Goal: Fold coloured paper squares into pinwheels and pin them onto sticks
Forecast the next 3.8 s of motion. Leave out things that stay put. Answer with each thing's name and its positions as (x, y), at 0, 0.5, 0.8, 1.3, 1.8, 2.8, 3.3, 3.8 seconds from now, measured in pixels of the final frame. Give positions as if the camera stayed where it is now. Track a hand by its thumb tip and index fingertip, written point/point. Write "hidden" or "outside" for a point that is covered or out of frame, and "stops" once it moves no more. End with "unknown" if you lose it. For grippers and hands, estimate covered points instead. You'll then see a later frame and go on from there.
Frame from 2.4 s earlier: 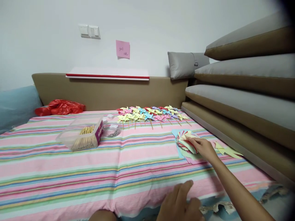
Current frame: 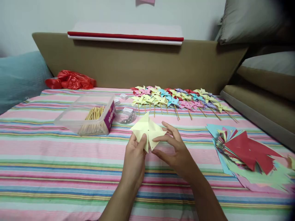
pale yellow pinwheel paper: (148, 131) (155, 130) (156, 131) (156, 133) (167, 142) (149, 131) (149, 130) (155, 131)
left hand: (149, 131)/(144, 122) (158, 136)/(155, 130) (159, 137)/(156, 132) (159, 137)/(157, 132) (167, 145)/(164, 137) (150, 132)/(149, 134) (150, 133)/(149, 136) (157, 135)/(151, 143)
right hand: (154, 152)/(153, 142) (161, 138)/(161, 139) (160, 139)/(161, 139) (160, 139)/(161, 140) (165, 144)/(161, 139) (166, 135)/(170, 125) (158, 140)/(156, 140) (159, 137)/(160, 139)

